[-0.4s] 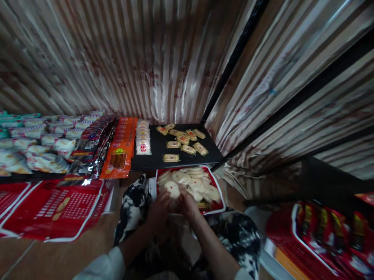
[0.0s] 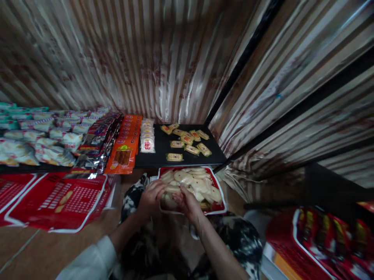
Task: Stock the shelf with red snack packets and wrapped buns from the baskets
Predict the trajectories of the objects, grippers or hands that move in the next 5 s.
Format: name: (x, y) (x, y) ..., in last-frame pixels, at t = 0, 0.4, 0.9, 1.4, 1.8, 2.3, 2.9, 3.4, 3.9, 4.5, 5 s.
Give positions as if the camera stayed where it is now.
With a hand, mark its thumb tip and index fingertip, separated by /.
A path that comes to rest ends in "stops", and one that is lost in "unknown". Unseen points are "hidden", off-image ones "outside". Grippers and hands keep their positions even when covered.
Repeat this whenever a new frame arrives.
wrapped white bun with red label: (169, 192) (165, 177) (159, 166) (150, 159) (148, 151) stops
wrapped white bun with red label: hidden hidden hidden hidden hidden hidden hidden hidden hidden (183, 180) (164, 168)
left hand: (163, 189)/(167, 187) (159, 175)/(157, 174) (153, 169)/(152, 169) (145, 155)/(145, 154) (143, 147)/(142, 141) (145, 149)/(143, 141) (145, 149)/(144, 141) (173, 181)/(178, 181) (175, 186)/(179, 183) (178, 183)/(178, 179) unknown
right hand: (179, 185)/(178, 188) (172, 180)/(174, 180) (166, 168)/(167, 167) (156, 159)/(160, 152) (152, 152)/(152, 150) (152, 150)/(155, 146) (153, 151)/(156, 146) (184, 178)/(180, 175) (187, 178)/(184, 178) (191, 172)/(189, 174) (167, 168)/(167, 167)

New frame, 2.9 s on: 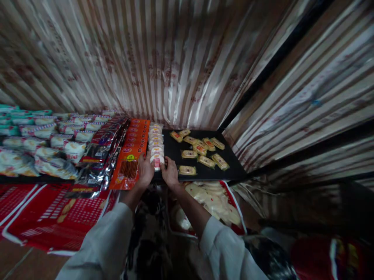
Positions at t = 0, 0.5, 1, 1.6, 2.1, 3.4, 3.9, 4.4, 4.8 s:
wrapped white bun with red label: hidden hidden hidden (197, 203) (176, 188) (156, 168) (157, 166) (156, 162) (155, 162)
left hand: (153, 161)/(152, 152) (185, 202)/(190, 201) (187, 206)/(191, 202) (191, 205)/(190, 200) unknown
right hand: (162, 164)/(164, 158) (197, 198)/(192, 193) (201, 197)/(196, 197) (209, 196)/(205, 197) (180, 190)/(179, 186) (160, 166)/(163, 162) (147, 143)/(150, 135) (148, 140)/(150, 134) (147, 138)/(150, 134)

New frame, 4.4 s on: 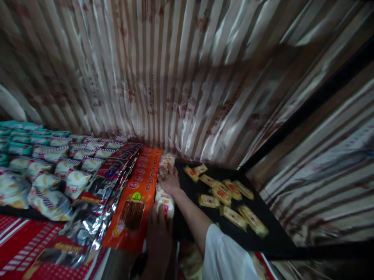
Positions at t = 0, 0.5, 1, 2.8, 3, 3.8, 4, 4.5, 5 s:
left hand: (165, 218)/(163, 205) (165, 217)/(163, 204) (167, 219)/(166, 205) (164, 217)/(166, 204) (164, 217)/(166, 204) outside/(204, 275) (197, 276)/(197, 267) outside outside
right hand: (158, 175)/(161, 167) (157, 174)/(161, 167) (160, 176)/(163, 168) (165, 162)/(170, 157) (171, 166)/(174, 162) outside outside outside outside

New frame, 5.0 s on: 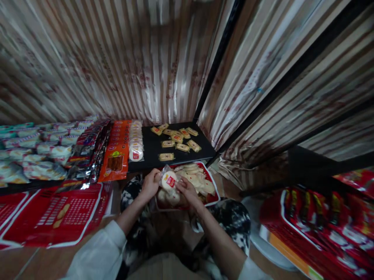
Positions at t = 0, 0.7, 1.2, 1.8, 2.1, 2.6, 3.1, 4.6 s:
wrapped white bun with red label: (169, 180) (151, 178) (137, 161) (136, 159) (136, 157) stops
left hand: (160, 174)/(161, 178) (147, 175)/(146, 174) (134, 166)/(131, 157) (136, 164)/(135, 157) (137, 162)/(136, 156) (135, 161)/(135, 155) (155, 178)/(160, 176) (163, 182)/(165, 180)
right hand: (174, 183)/(175, 178) (159, 179)/(161, 176) (138, 162)/(140, 163) (141, 159)/(143, 158) (141, 158)/(143, 157) (141, 157)/(143, 156) (166, 172)/(163, 172) (173, 173)/(170, 173)

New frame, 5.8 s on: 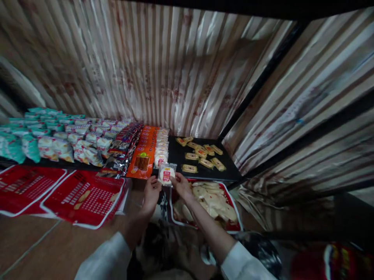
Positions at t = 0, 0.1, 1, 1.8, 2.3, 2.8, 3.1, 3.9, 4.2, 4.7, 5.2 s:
wrapped white bun with red label: (167, 174) (165, 171) (162, 166) (161, 161) (161, 162) (161, 162) (161, 162) (161, 162) (161, 162) (161, 162) hidden
wrapped white bun with red label: hidden hidden hidden hidden hidden hidden hidden (188, 188) (188, 194) (179, 190) (164, 170)
left hand: (159, 183)/(156, 177) (158, 181)/(157, 173) (162, 175)/(163, 167) (162, 171)/(163, 163) (163, 173)/(164, 165) (181, 195)/(186, 192) (184, 195)/(186, 187) (181, 191)/(185, 192) (180, 190)/(184, 191) (173, 192)/(174, 184) (160, 172)/(161, 164)
right hand: (170, 176)/(170, 174) (168, 173)/(168, 172) (166, 166)/(166, 167) (165, 163)/(167, 164) (170, 172)/(169, 168) (196, 197)/(192, 194) (194, 195)/(189, 191) (193, 193)/(192, 184) (192, 193)/(191, 190) (184, 189)/(186, 190) (167, 172)/(169, 171)

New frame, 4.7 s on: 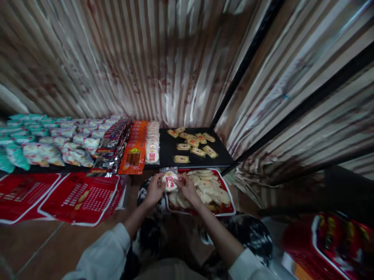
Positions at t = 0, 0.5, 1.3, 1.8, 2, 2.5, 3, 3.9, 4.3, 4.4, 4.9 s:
wrapped white bun with red label: (170, 181) (154, 163) (153, 159) stops
small yellow snack packet: (181, 159) (181, 159) (181, 159) (181, 159) (181, 159) (181, 159) (182, 159) (187, 155) (190, 153) (190, 153) (201, 150)
small yellow snack packet with red label: (173, 133) (173, 133) (173, 133) (173, 133) (173, 133) (173, 133) (173, 133) (173, 132) (181, 132) (183, 130) (185, 131)
left hand: (164, 183)/(165, 176) (151, 165)/(151, 158) (153, 162)/(153, 157) (153, 159)/(153, 154) (153, 159)/(153, 154) (159, 168)/(164, 165) (172, 165)/(177, 161) (174, 153)/(176, 148) (175, 154)/(179, 149) (175, 154)/(179, 150) (191, 174)/(195, 174)
right hand: (174, 180)/(177, 180) (158, 165)/(160, 164) (158, 160)/(159, 158) (157, 158)/(158, 158) (157, 158)/(158, 158) (179, 172)/(177, 173) (180, 163)/(176, 158) (169, 139)/(169, 134) (178, 137)/(179, 133) (179, 137)/(180, 133) (190, 150)/(190, 145)

